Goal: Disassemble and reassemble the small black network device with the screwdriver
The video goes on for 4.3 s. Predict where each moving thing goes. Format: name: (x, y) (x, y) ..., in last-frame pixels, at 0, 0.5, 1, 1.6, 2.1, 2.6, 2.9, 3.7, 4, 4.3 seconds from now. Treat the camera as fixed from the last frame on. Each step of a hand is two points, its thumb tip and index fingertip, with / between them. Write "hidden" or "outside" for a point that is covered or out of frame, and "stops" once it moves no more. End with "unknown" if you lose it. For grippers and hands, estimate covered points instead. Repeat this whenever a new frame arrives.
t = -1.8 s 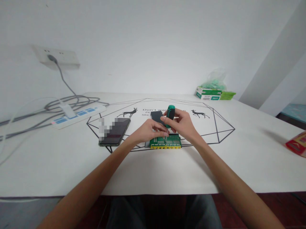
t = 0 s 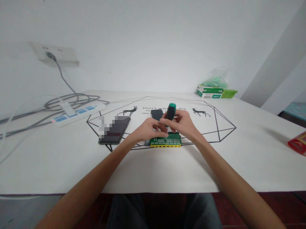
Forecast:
green and black screwdriver: (170, 115) (176, 116) (181, 113) (180, 113) (172, 116) (172, 117) (171, 116) (160, 114) (164, 114) (161, 114)
green circuit board with yellow ports: (166, 141) (166, 141) (166, 141) (166, 141) (169, 143) stops
left hand: (168, 137)/(167, 136) (168, 138)/(169, 136) (164, 139)/(164, 137) (159, 128)/(160, 128) (157, 137)/(159, 138) (159, 137)/(160, 139) (159, 137)/(160, 138) (161, 136)/(161, 134) (162, 136)/(161, 135) (161, 134)/(160, 135)
right hand: (159, 121)/(163, 122) (160, 119)/(164, 120) (167, 109)/(170, 114) (167, 109)/(171, 114) (158, 117)/(165, 121) (157, 118)/(164, 122) (156, 117)/(164, 124) (152, 121)/(160, 124) stops

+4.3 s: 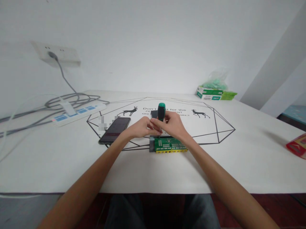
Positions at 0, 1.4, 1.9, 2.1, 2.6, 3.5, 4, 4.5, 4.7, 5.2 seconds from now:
green and black screwdriver: (161, 114) (163, 115) (161, 115) (161, 114) (163, 115) (165, 115) (167, 114) (166, 115) (167, 114) (171, 112)
left hand: (160, 135)/(160, 135) (162, 135)/(163, 135) (161, 135)/(161, 135) (162, 135)/(161, 136) (162, 137)/(162, 137) (162, 134)/(162, 134) (159, 135)/(161, 135) (156, 140)/(160, 140) (157, 140)/(160, 140) (161, 137)/(160, 137)
right hand: (152, 120)/(160, 124) (155, 121)/(156, 117) (154, 120)/(156, 118) (154, 120)/(158, 120) (154, 118)/(157, 121) (155, 119)/(159, 121) (157, 116)/(161, 119) (156, 118)/(161, 121) (157, 117)/(161, 120) (161, 113)/(164, 117)

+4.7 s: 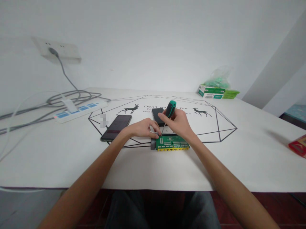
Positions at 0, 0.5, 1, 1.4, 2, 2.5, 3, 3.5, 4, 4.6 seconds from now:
green and black screwdriver: (169, 112) (173, 110) (196, 118) (196, 129) (193, 129) stops
green circuit board with yellow ports: (172, 142) (172, 142) (172, 142) (173, 142) (174, 136) (173, 125) (176, 123) (176, 123) stops
left hand: (159, 138)/(162, 138) (163, 135)/(162, 134) (162, 126)/(164, 127) (170, 152)/(169, 140) (169, 145)/(172, 130) (166, 131)/(165, 117) (164, 128)/(165, 114) (168, 115)/(161, 130) (167, 113)/(161, 126) (168, 116)/(160, 128)
right hand: (159, 114)/(163, 118) (163, 111)/(166, 115) (189, 119)/(200, 127) (188, 127)/(199, 135) (182, 135)/(189, 127) (182, 131)/(186, 120) (183, 132)/(187, 119) (191, 115)/(191, 135) (189, 115)/(192, 133) (188, 115)/(188, 129)

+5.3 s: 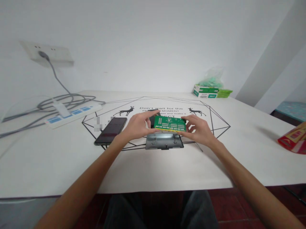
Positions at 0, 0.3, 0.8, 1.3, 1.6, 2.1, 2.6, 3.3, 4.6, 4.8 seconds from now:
green and black screwdriver: (184, 129) (184, 129) (184, 129) (184, 129) (184, 129) (184, 129) (184, 129) (184, 131) (164, 112) (162, 114)
green circuit board with yellow ports: (170, 124) (170, 123) (167, 141) stops
left hand: (159, 130)/(160, 114) (156, 125)/(161, 112) (155, 153)/(155, 136) (156, 154)/(159, 135) (161, 151)/(163, 134) (166, 155)/(171, 136) (167, 154)/(172, 137) (167, 153)/(171, 138) (150, 127)/(155, 127) (150, 129)/(158, 128)
right hand: (179, 132)/(180, 120) (179, 130)/(181, 118) (178, 149)/(178, 137) (177, 152)/(177, 136) (183, 128)/(185, 126) (181, 128)/(184, 129) (181, 129)/(184, 130) (181, 129)/(184, 130) (178, 109)/(180, 106) (173, 111)/(176, 108)

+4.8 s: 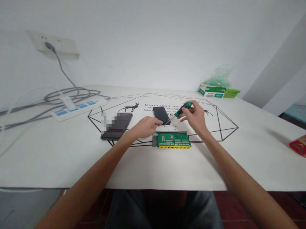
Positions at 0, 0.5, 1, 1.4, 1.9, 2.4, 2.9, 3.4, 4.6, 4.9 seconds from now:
green and black screwdriver: (182, 110) (182, 111) (186, 108) (189, 107) (197, 105) (192, 114) (189, 115) (187, 115) (188, 117) (190, 116)
left hand: (156, 126)/(163, 125) (159, 128)/(164, 126) (161, 127)/(160, 128) (162, 126)/(162, 126) (170, 140)/(172, 130) (170, 147)/(173, 137) stops
right hand: (181, 108)/(184, 106) (181, 110)/(184, 107) (183, 108)/(186, 105) (184, 107)/(187, 105) (193, 101)/(197, 91) (184, 111)/(183, 100) (182, 114)/(181, 103) (179, 117)/(178, 102) (177, 114)/(179, 101) (180, 113)/(181, 101)

